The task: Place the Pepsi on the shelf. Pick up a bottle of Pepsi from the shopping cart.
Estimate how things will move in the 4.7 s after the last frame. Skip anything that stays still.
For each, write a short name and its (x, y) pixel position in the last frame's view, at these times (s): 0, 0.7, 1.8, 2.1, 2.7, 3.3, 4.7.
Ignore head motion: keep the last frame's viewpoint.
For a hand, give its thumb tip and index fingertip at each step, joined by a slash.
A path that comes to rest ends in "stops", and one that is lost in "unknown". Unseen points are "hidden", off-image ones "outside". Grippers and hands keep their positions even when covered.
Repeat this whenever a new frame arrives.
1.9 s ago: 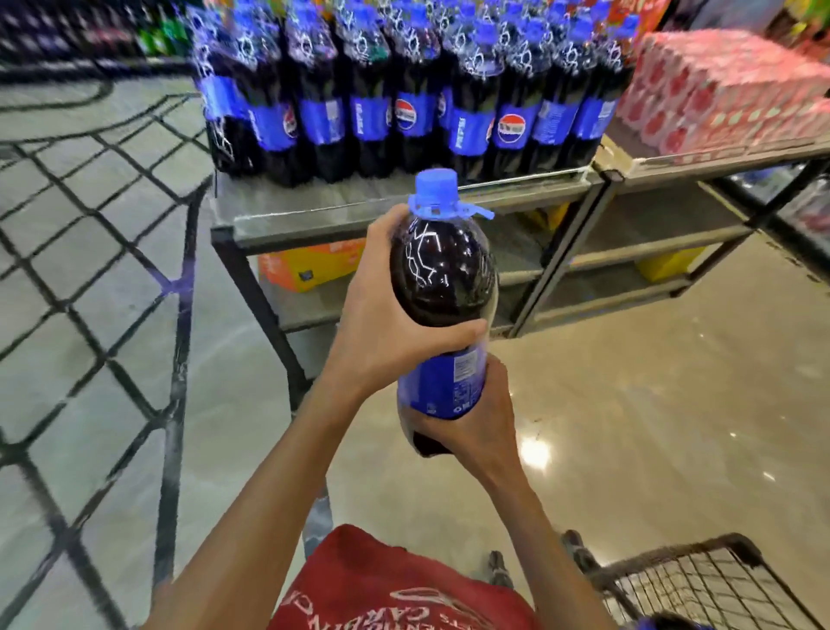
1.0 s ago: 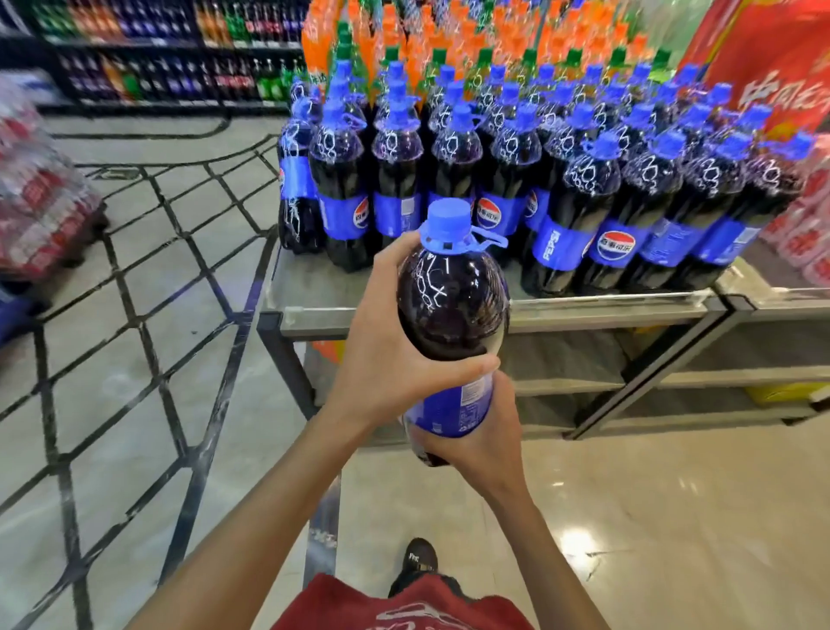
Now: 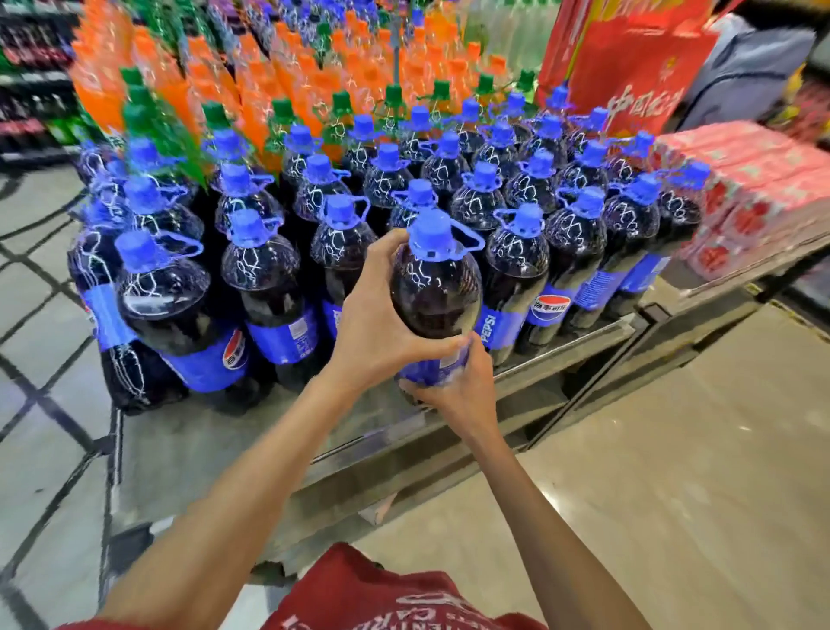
left hand: (463, 339)/(413, 235) (456, 335)/(437, 236) (446, 329)/(442, 239) (444, 327)/(431, 245) (424, 368)/(429, 323) outside/(696, 577) outside
right hand: (395, 383)/(446, 340) (406, 356)/(458, 330) (405, 358)/(475, 337) (403, 360)/(475, 333) (449, 426)/(479, 400) outside outside

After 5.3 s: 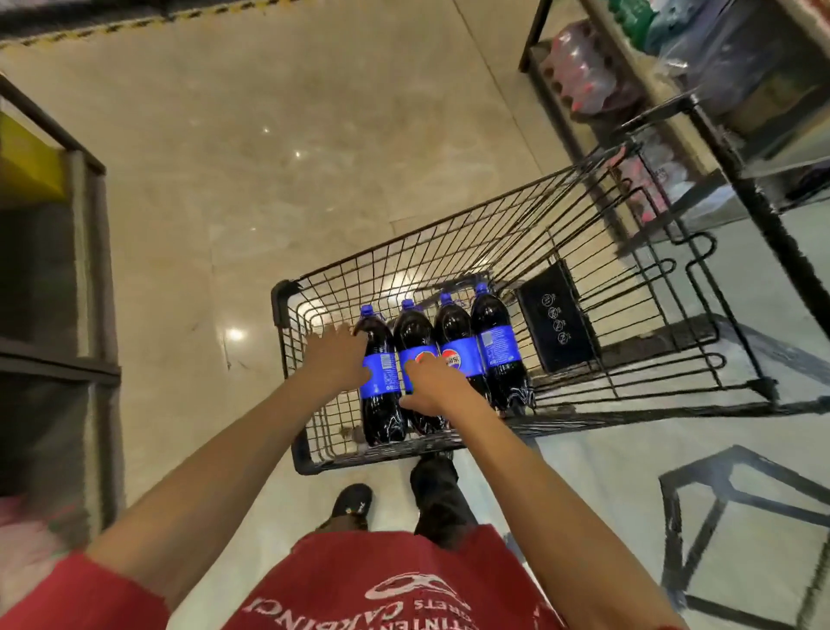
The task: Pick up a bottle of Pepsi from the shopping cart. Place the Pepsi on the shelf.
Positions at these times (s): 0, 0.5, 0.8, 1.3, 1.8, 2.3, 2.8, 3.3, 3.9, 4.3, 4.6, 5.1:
large Pepsi bottle: (379, 374) (379, 374) (379, 374) (377, 368) (371, 369) (364, 361) (343, 319) (233, 309) outside outside hidden hidden
left hand: (370, 370)/(358, 338) (376, 358)/(362, 344) (376, 351)/(359, 335) (394, 343)/(359, 330) (387, 345)/(355, 330) (376, 343)/(341, 323) (356, 305)/(292, 276) (264, 304)/(110, 269) unknown
right hand: (403, 398)/(412, 369) (402, 401)/(409, 381) (389, 392)/(401, 381) (365, 394)/(395, 381) (351, 400)/(385, 384) (351, 398)/(379, 376) (343, 373)/(368, 328) (296, 398)/(282, 320) outside outside outside outside

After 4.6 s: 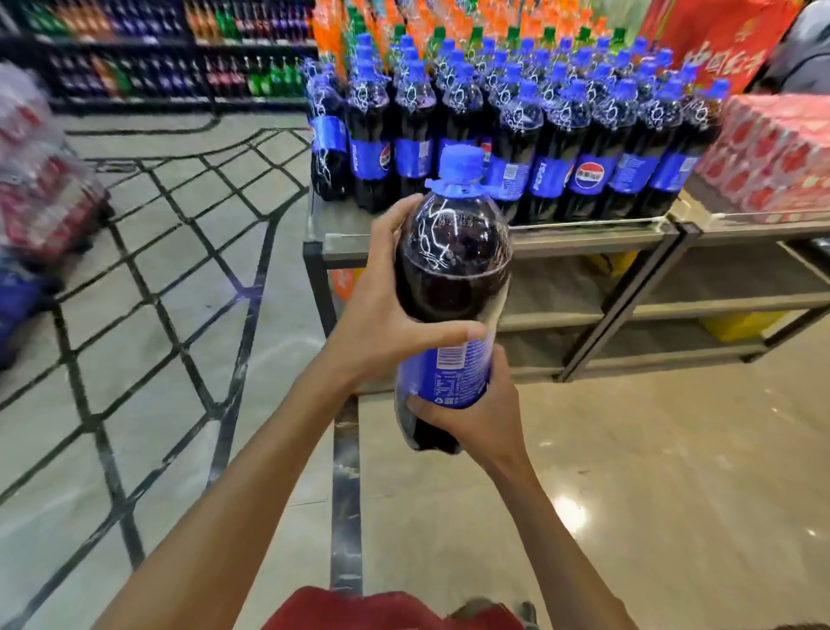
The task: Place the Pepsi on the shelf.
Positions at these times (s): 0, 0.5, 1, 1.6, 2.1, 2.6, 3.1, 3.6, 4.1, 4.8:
large Pepsi bottle: (450, 305) (421, 231) (448, 153) (445, 118) (459, 123) (459, 131) (457, 134) (461, 140) (468, 137) (468, 134)
left hand: (475, 331)/(422, 212) (444, 245)/(395, 157) (467, 164)/(425, 96) (456, 131)/(435, 70) (462, 136)/(453, 80) (457, 149)/(454, 94) (457, 154)/(455, 102) (457, 159)/(460, 107) (466, 157)/(465, 108) (469, 157)/(462, 108)
right hand: (407, 401)/(463, 339) (393, 320)/(435, 267) (425, 237)/(455, 197) (423, 188)/(453, 170) (438, 190)/(468, 169) (439, 195)/(475, 177) (437, 193)/(474, 175) (439, 198)/(482, 189) stops

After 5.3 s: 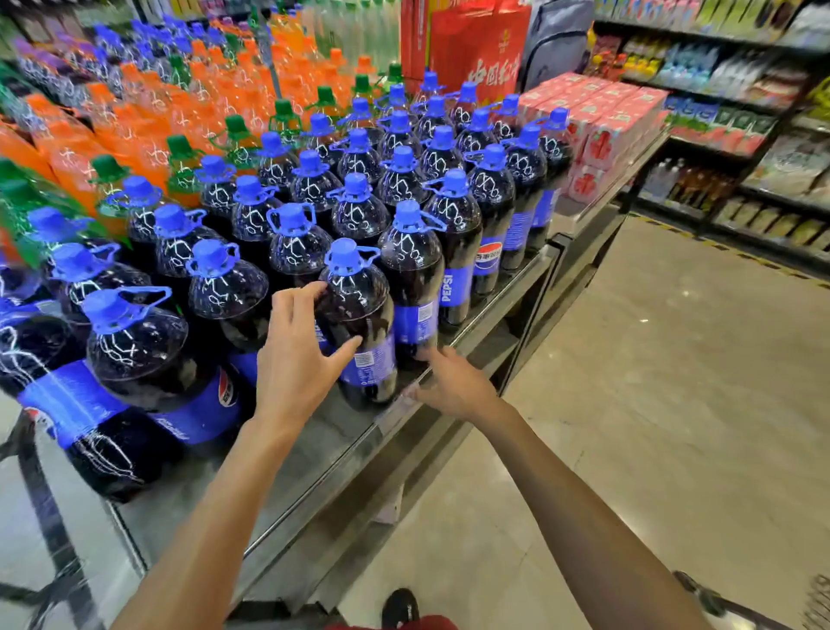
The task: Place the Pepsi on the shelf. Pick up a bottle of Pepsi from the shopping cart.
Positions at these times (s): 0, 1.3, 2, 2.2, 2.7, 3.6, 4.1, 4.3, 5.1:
left hand: (358, 342)/(325, 286) outside outside outside outside outside outside outside outside
right hand: (409, 394)/(420, 354) outside outside outside outside outside outside outside outside

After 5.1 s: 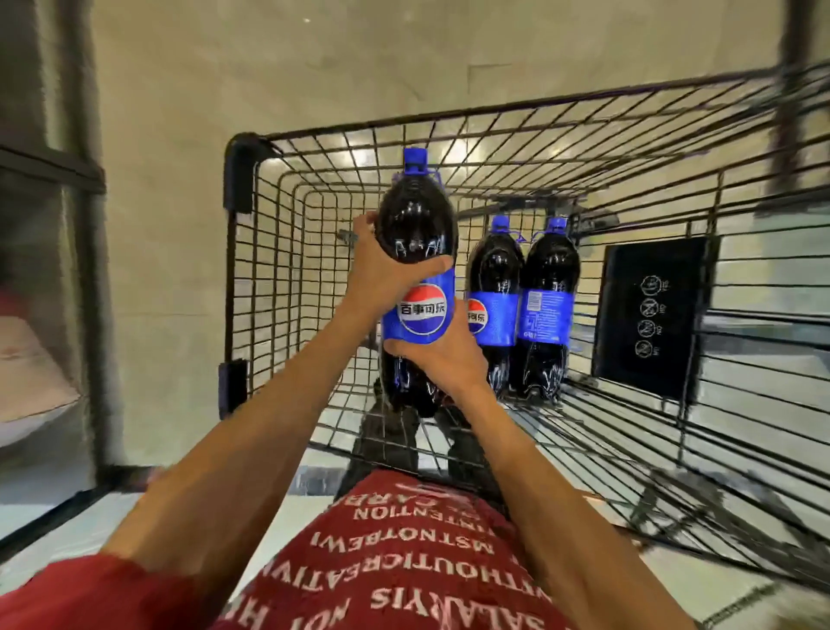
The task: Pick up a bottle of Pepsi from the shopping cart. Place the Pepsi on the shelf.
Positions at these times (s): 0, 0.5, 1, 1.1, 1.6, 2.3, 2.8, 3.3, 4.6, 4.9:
large Pepsi bottle: (418, 288) (323, 339) outside outside hidden hidden hidden hidden outside outside
left hand: (451, 262)/(388, 220) (363, 320)/(159, 228) unknown
right hand: (379, 345)/(429, 303) (332, 466)/(333, 385) outside outside unknown

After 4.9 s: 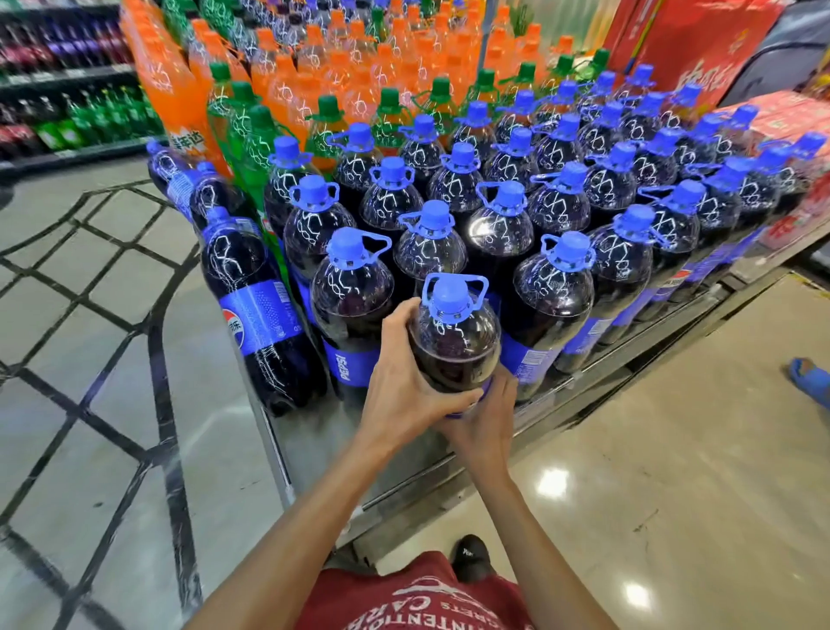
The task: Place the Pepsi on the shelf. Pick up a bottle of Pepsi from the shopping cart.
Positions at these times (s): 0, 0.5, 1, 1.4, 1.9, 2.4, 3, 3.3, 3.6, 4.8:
large Pepsi bottle: (455, 348) (469, 349) (476, 341) (474, 338) (472, 342) (463, 353) (463, 353) hidden hidden hidden
left hand: (476, 402)/(424, 306) (486, 405)/(440, 303) (482, 392)/(442, 294) (483, 390)/(439, 291) (463, 384)/(433, 299) (464, 441)/(451, 400) outside/(778, 595) outside outside outside
right hand: (431, 412)/(483, 361) (436, 411)/(485, 378) (426, 405)/(497, 370) (427, 405)/(499, 369) (428, 407)/(501, 370) (507, 453)/(528, 419) outside outside outside unknown

